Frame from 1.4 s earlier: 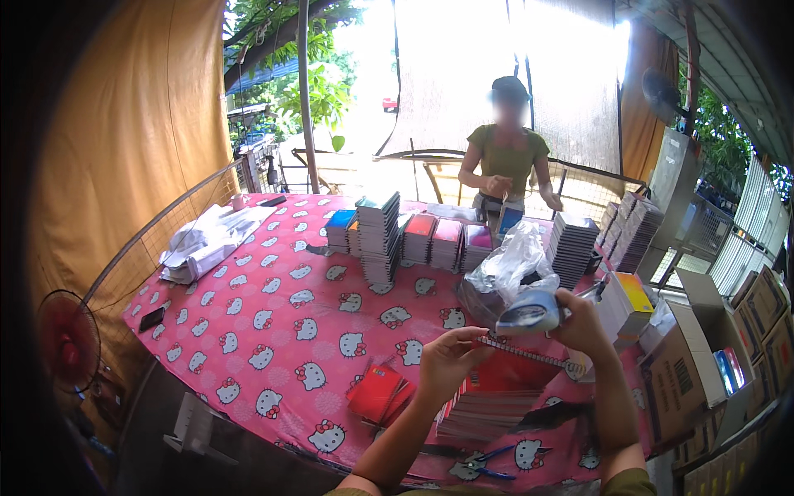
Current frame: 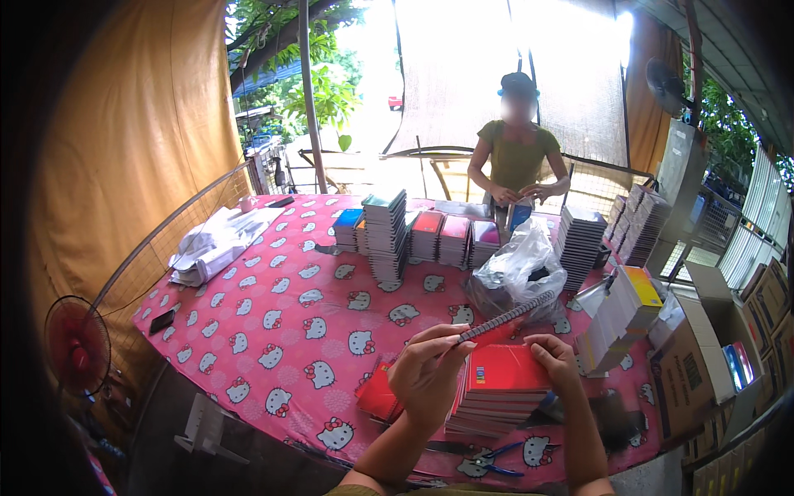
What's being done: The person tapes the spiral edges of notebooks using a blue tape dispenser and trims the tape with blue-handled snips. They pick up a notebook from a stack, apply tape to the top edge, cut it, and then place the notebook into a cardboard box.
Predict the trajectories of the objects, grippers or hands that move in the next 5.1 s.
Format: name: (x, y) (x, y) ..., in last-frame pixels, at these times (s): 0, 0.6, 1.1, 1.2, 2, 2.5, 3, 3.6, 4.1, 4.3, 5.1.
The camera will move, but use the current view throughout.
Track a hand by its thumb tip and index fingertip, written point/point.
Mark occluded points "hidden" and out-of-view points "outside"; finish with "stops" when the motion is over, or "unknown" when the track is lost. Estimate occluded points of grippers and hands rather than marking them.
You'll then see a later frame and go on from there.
blue-handled snips: (493, 460) (493, 460) (496, 462) (507, 459) (541, 388) (489, 456) (501, 459) stops
red notebook: (494, 329) (497, 332) (512, 331) (513, 327) (515, 336) (391, 358) (408, 384) stops
red notebook: (506, 368) (506, 368) (506, 368) (506, 368) (506, 368) (506, 368) (506, 368) (506, 368) (513, 365) (530, 365) (525, 370)
black spiral coil: (502, 319) (505, 326) (509, 327) (508, 321) (525, 330) hidden hidden hidden hidden hidden hidden
black spiral coil: hidden hidden hidden hidden hidden hidden hidden hidden hidden (603, 381) (573, 373)
left hand: (468, 347)/(450, 341) (479, 344)/(464, 335) (492, 352)/(475, 339) (489, 352)/(473, 343) (499, 366)/(491, 369) (332, 372)/(325, 374) (354, 394)/(349, 394) (506, 337)/(511, 322) (525, 352)/(521, 336) (529, 359)/(527, 346) (531, 365)/(534, 354)
right hand: (534, 345)/(526, 340) (514, 457)/(521, 436) (492, 477)/(501, 453) (497, 471)/(503, 449) (529, 408)/(521, 387) (481, 470)/(488, 448) (566, 417)/(577, 412) (581, 418)/(589, 415) (594, 404)/(600, 396) (592, 387)/(595, 380) (554, 374)/(556, 369)

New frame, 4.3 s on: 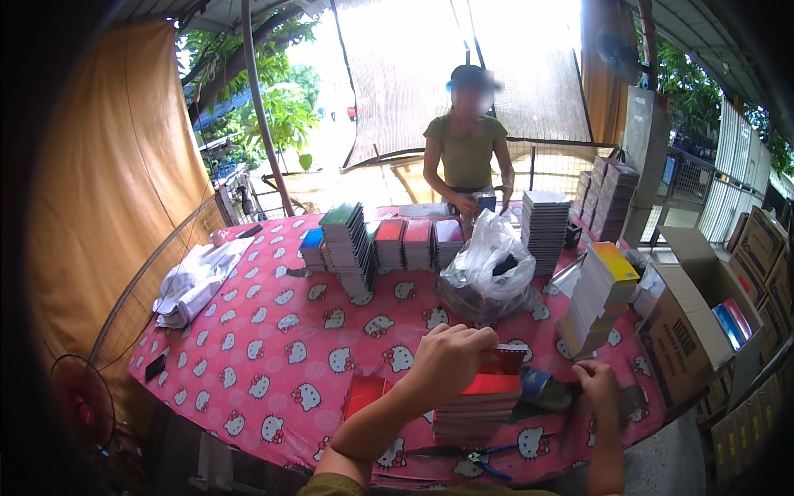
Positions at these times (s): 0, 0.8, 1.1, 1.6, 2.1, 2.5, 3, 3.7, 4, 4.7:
blue slide sandal: (545, 389) (545, 389) (545, 389) (545, 389) hidden hidden hidden (538, 388) (572, 324) (566, 306)
black spiral coil: (588, 362) (543, 365) (530, 364) (523, 362) (519, 361) (527, 359) (527, 363) (535, 346) (527, 353) (522, 353)
left hand: (494, 357)/(489, 344) (497, 363)/(498, 351) (500, 366)/(499, 353) (495, 363)/(492, 356) (492, 365)/(491, 357) (483, 370)/(504, 353) (491, 367)/(499, 355) (492, 357)/(484, 334) (497, 356)/(488, 338) (499, 357)/(489, 324)
right hand: (577, 369)/(580, 362) (523, 369)/(525, 363) (522, 368)/(523, 358) (518, 366)/(524, 350) (511, 367)/(521, 357) (516, 365)/(522, 352) (517, 365)/(523, 360) (539, 410)/(550, 391) (550, 353)/(552, 326) (549, 327)/(551, 310)

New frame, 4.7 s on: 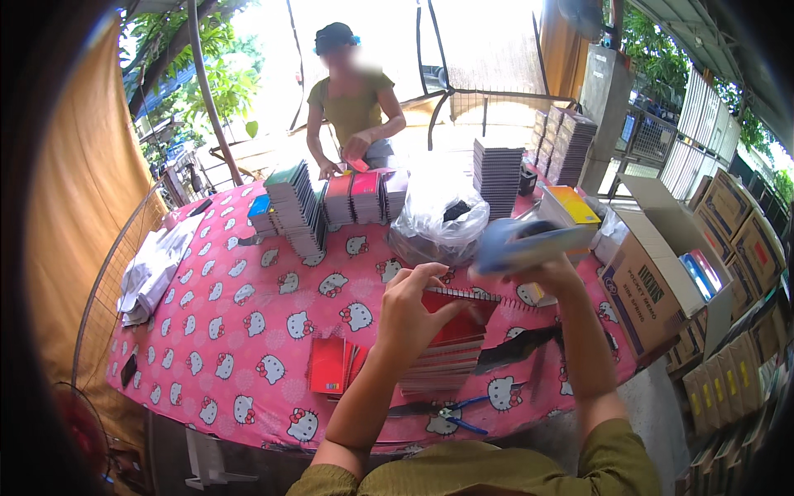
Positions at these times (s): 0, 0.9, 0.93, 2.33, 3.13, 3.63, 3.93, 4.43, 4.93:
blue slide sandal: (527, 246) (510, 315) (509, 327) (512, 341) stops
blue-handled snips: (459, 415) (459, 415) (459, 415) (460, 397) (470, 412) stops
red notebook: (459, 312) (448, 301) (444, 295) (412, 312) (379, 362) stops
red notebook: hidden (443, 322) (443, 322) (443, 322) (443, 322) (442, 319) (460, 303) (472, 313) (475, 313)
black spiral coil: (484, 298) (460, 279) (455, 276) (423, 318) hidden hidden hidden hidden hidden
black spiral coil: hidden hidden hidden hidden hidden hidden (569, 327) (559, 307) (503, 292)
left hand: (460, 303)/(445, 268) (419, 294)/(405, 281) (419, 297)/(405, 286) (386, 353)/(378, 345) (347, 300)/(336, 280) (442, 307)/(440, 294) (441, 299)/(439, 285) (452, 307)/(451, 293) (454, 296)/(446, 292)
right hand: (511, 270)/(512, 252) (517, 328)/(519, 314) (515, 336)/(519, 320) (458, 412)/(453, 392) (537, 349)/(547, 348) (543, 358)/(551, 351) (558, 346)/(563, 336) (555, 319)/(557, 313) (482, 292)/(487, 282)

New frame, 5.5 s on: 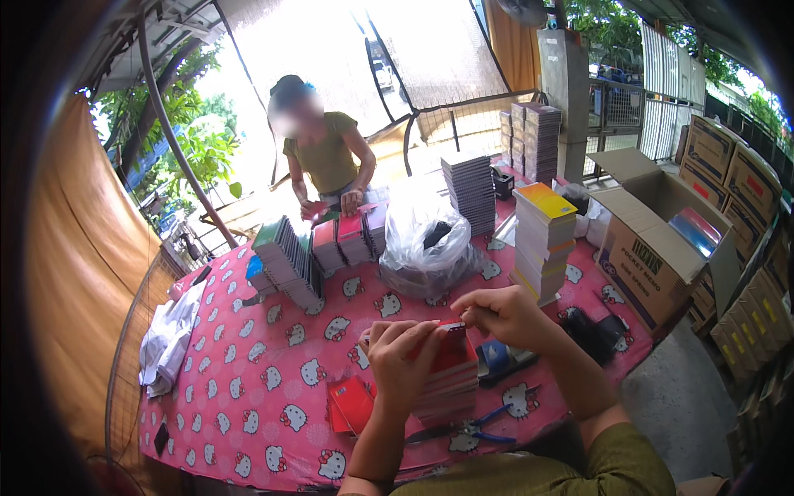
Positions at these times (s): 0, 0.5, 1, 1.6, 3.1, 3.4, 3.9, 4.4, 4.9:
blue slide sandal: (502, 358) (502, 358) (504, 355) (506, 353) (433, 281) (457, 292) (508, 354) stops
blue-handled snips: (484, 429) (484, 429) (484, 429) (484, 429) (484, 429) (484, 429) (474, 426) (486, 397) (452, 414)
red notebook: (444, 343) (442, 344) (440, 344) (446, 341) (433, 336) (427, 339) (414, 345) stops
black spiral coil: (471, 322) (472, 323) (465, 328) (512, 326) (459, 319) (436, 325) (447, 336) (448, 348) (436, 348)
left hand: (440, 332)/(431, 323) (438, 335)/(429, 323) (439, 338)/(429, 325) (446, 341)/(433, 323) (407, 336)/(392, 317) (403, 343)/(392, 325) (443, 374)/(442, 371) (446, 379)/(436, 378) (409, 386)/(403, 390)
right hand: (466, 327)/(460, 314) (465, 325)/(466, 314) (453, 328)/(463, 321) (516, 366)/(516, 348) (458, 292)/(442, 263) (491, 295)/(484, 275) (492, 435)/(487, 408) (482, 410)/(486, 379) (465, 417)/(450, 409)

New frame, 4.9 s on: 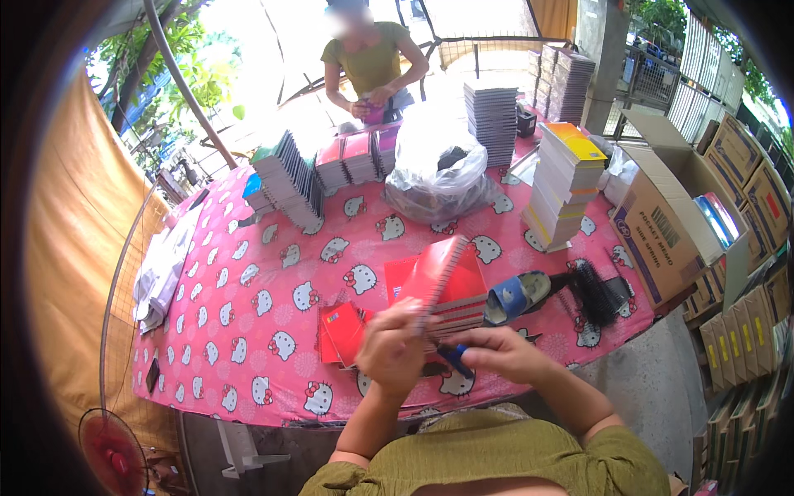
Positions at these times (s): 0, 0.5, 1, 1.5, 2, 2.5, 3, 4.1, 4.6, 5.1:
blue slide sandal: (517, 295) (517, 295) (517, 295) (517, 295) (517, 295) (517, 295) (517, 295) (517, 295) (506, 298) (504, 221)
blue-handled snips: (453, 356) (483, 370) stops
red notebook: (429, 278) (335, 332) stops
red notebook: (457, 280) (457, 280) (443, 278) (450, 273) (461, 268) (462, 266) (472, 269) (451, 274) (464, 276) (471, 272)
black spiral coil: hidden hidden (555, 272) (519, 244) (524, 242) (493, 250) (493, 261) (520, 264) (519, 277) (517, 269)
left hand: (409, 319)/(402, 324) (312, 344)/(305, 348) (439, 253)/(439, 246) (444, 257)/(445, 246) (445, 258)/(444, 248) (455, 264)/(447, 255) (449, 273)/(440, 256) (448, 280)/(434, 266) (461, 278)/(444, 258) (467, 276)/(449, 261)
right hand: (466, 361)/(449, 350) (542, 312)/(546, 306) (548, 277)/(549, 266) (503, 253)/(502, 239) (505, 251)/(505, 236) (496, 264)/(491, 250) (475, 263)/(483, 256) (498, 307)/(499, 291) (522, 307)/(515, 279) (508, 237)/(510, 211)

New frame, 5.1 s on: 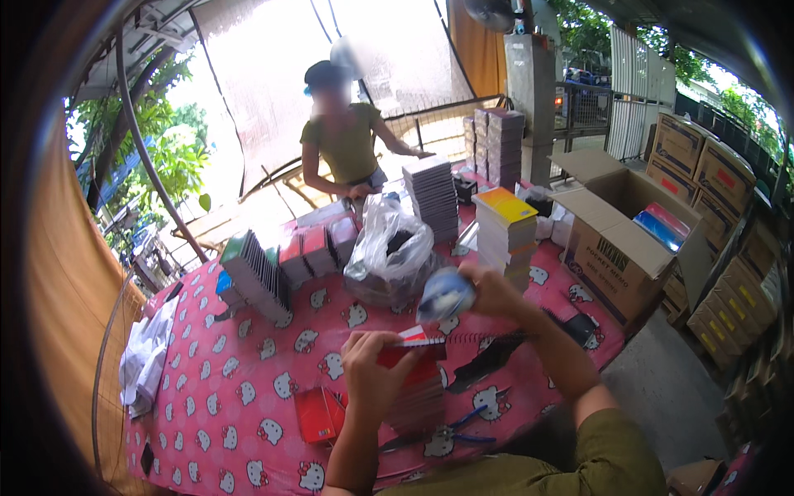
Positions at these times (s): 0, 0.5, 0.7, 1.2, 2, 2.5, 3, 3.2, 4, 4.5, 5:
blue slide sandal: (447, 295) (435, 281) (404, 295) (394, 289) (432, 361) (432, 361) (432, 361) (432, 361) (432, 361) (432, 361) hidden
blue-handled snips: (463, 430) (463, 430) (463, 430) (463, 430) (463, 430) (465, 403) (462, 393) (456, 397) (474, 420) stops
red notebook: (411, 351) (406, 352) (402, 352) (403, 353) (363, 326) (395, 356) (396, 360) (393, 363) (306, 412) stops
red notebook: hidden hidden hidden (361, 367) (361, 367) (361, 367) (361, 367) (361, 367) (361, 367) (404, 362) (410, 364)
black spiral coil: (459, 339) (436, 339) (429, 341) (422, 337) (370, 327) (415, 355) (422, 358) (422, 362) hidden hidden hidden
left hand: (415, 353)/(396, 343) (405, 347)/(385, 324) (379, 352)/(361, 333) (364, 353)/(353, 332) (373, 361)/(357, 356) (419, 382)/(403, 384) (426, 384)/(417, 380) (421, 390)/(418, 384) (321, 389)/(317, 382) (376, 370)/(375, 358) (377, 373)/(381, 352)
right hand: (453, 309)/(450, 285) (450, 304)/(439, 278) (433, 312)/(418, 287) (411, 314)/(398, 286) (474, 388)/(477, 360) (460, 417)/(460, 389) (464, 406)/(466, 374) (462, 412)/(453, 390) (457, 356)/(458, 346) (416, 330)/(420, 340) (437, 330)/(433, 345)

